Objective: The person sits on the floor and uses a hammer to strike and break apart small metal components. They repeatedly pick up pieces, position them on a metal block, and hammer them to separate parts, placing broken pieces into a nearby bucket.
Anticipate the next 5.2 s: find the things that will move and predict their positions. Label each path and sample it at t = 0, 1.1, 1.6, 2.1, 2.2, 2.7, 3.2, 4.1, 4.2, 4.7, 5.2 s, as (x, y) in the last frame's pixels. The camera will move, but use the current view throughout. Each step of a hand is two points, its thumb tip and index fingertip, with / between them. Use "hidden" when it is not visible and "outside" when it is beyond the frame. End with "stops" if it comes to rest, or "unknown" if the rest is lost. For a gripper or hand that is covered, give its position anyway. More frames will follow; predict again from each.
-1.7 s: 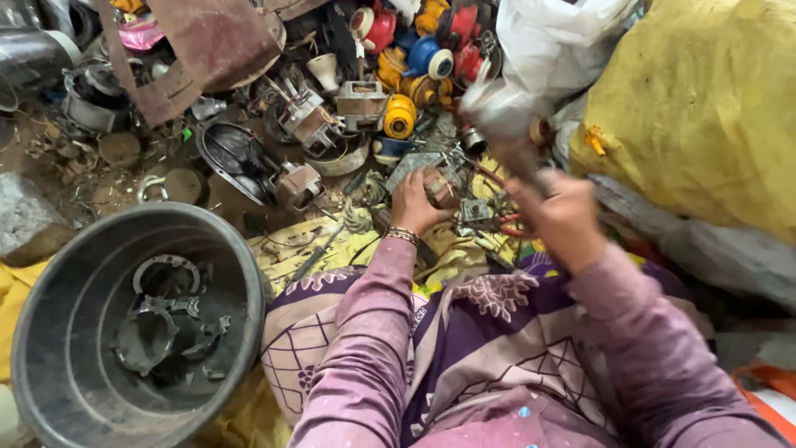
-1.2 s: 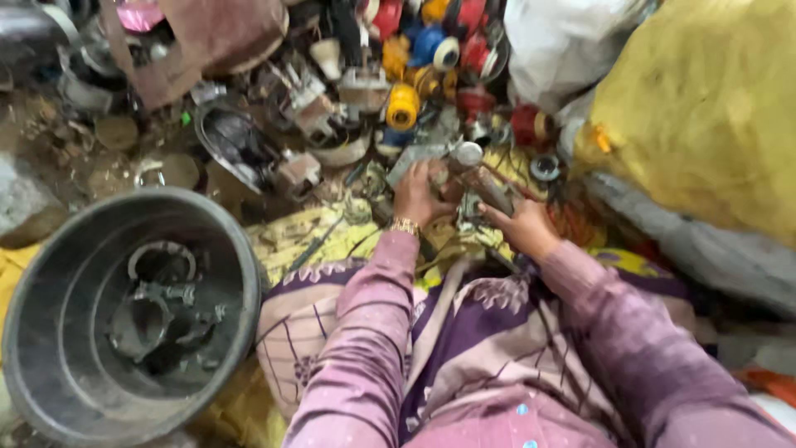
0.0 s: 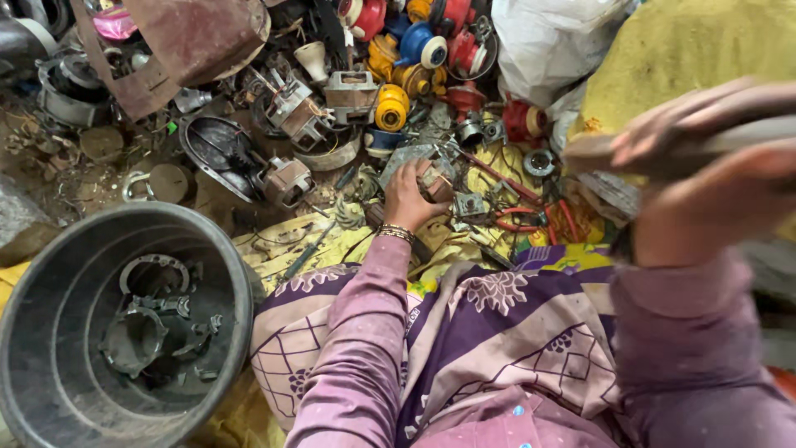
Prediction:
wooden-handled hammer: (709, 147) (464, 171) (546, 145) (689, 77) (725, 127) (491, 160) (481, 159) (469, 186) (477, 187) (592, 128) (519, 176)
small rusty electric motor: (434, 180) (428, 180) (430, 182) (429, 180) (431, 181) (427, 180) (428, 184) (420, 183) (423, 186) (426, 184) (417, 187)
left hand: (449, 205)/(414, 157) (443, 204)/(410, 158) (443, 203)/(408, 156) (445, 204)/(409, 157) (444, 205)/(409, 157) (441, 206)/(410, 158) (441, 207)/(409, 158) (434, 210)/(405, 159) stops
right hand: (583, 161)/(582, 149) (471, 203)/(488, 213) (480, 191)/(493, 195) (620, 144)/(609, 162) (620, 142)/(605, 148) (498, 191)/(503, 206) (469, 193)/(483, 192) (468, 210)/(482, 219) (479, 207)/(487, 224) (495, 177)/(505, 173) (506, 194)/(504, 208)

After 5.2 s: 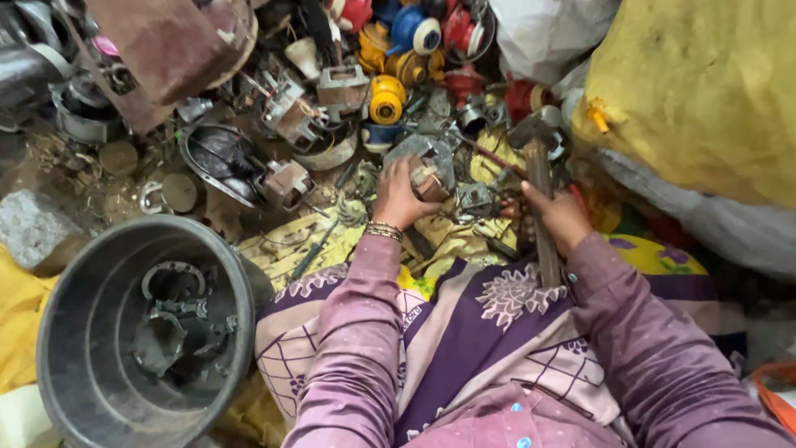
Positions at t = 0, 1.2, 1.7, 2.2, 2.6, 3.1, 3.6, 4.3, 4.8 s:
wooden-handled hammer: (537, 168) (529, 186) (529, 185) (531, 183) (537, 175) (471, 191) (472, 187) (468, 185) (463, 193)
left hand: (443, 206)/(408, 152) (441, 193)/(429, 158) (438, 209)/(434, 157) (435, 212)/(435, 157) (439, 214)/(420, 158) (445, 210)/(420, 163) (443, 210)/(416, 165) stops
right hand: (522, 188)/(520, 202) (517, 185)/(515, 193) (517, 185)/(513, 193) (518, 185)/(513, 191) (516, 197)/(517, 200) (477, 224)/(488, 224) (482, 207)/(493, 204) (475, 215)/(489, 224) (469, 227)/(489, 222)

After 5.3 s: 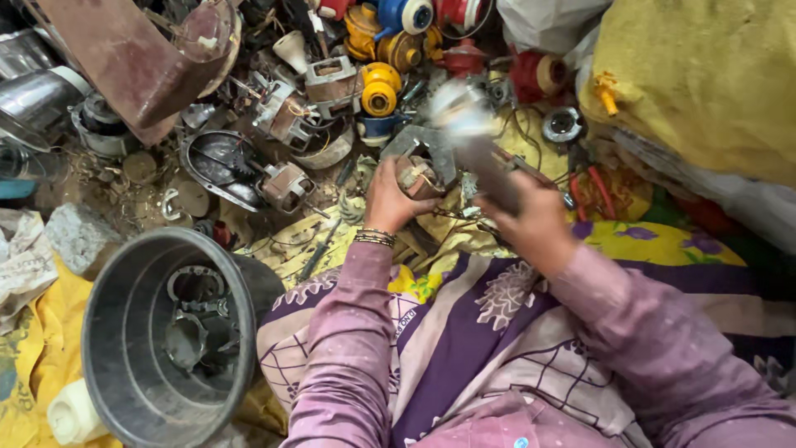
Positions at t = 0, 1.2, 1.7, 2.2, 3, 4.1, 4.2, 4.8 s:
wooden-handled hammer: (476, 149) (460, 165) (516, 160) (635, 87) (733, 92) (444, 189) (449, 186) (492, 189)
small rusty electric motor: (417, 179) (413, 177) (409, 179) (405, 172) (408, 170) (403, 185) (406, 189) (436, 188)
left hand: (433, 204)/(396, 157) (427, 203)/(393, 152) (426, 204)/(392, 154) (428, 194)/(386, 154) (425, 196)/(388, 150) (420, 212)/(391, 157) (421, 210)/(391, 158) (439, 216)/(429, 157)
right hand: (483, 205)/(498, 189) (470, 204)/(479, 202) (479, 208)/(486, 193) (542, 165)/(550, 162) (616, 173)/(615, 154) (453, 226)/(473, 241) (459, 219)/(478, 236) (481, 186)/(490, 166)

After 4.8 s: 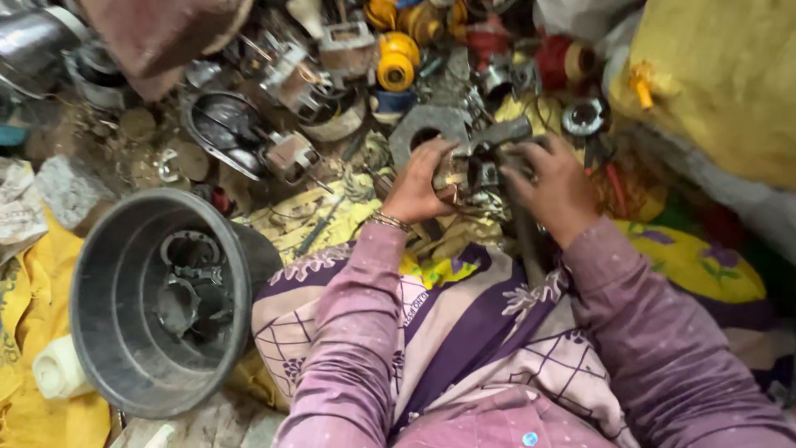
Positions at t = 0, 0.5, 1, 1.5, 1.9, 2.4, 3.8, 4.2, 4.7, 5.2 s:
wooden-handled hammer: (512, 180) (488, 146) stops
small rusty electric motor: (458, 174) (457, 176) (457, 179) (455, 172) (452, 169) (452, 167) (451, 167) (451, 166) (419, 152) (420, 163)
left hand: (457, 204)/(453, 141) (457, 199)/(461, 142) (457, 199)/(461, 140) (451, 199)/(456, 138) (461, 199)/(446, 128) (442, 181)/(439, 141) (422, 169)/(409, 147) (461, 197)/(441, 134) (437, 183)/(407, 128) (434, 192)/(402, 128)
right hand: (507, 175)/(518, 155) (467, 188)/(466, 170) (468, 186)/(472, 174) (480, 171)/(481, 172) (458, 194)/(475, 158) (465, 187)/(475, 158) (467, 186)/(476, 157) (467, 185)/(473, 157) (587, 140)/(595, 128) (563, 182)/(576, 170)

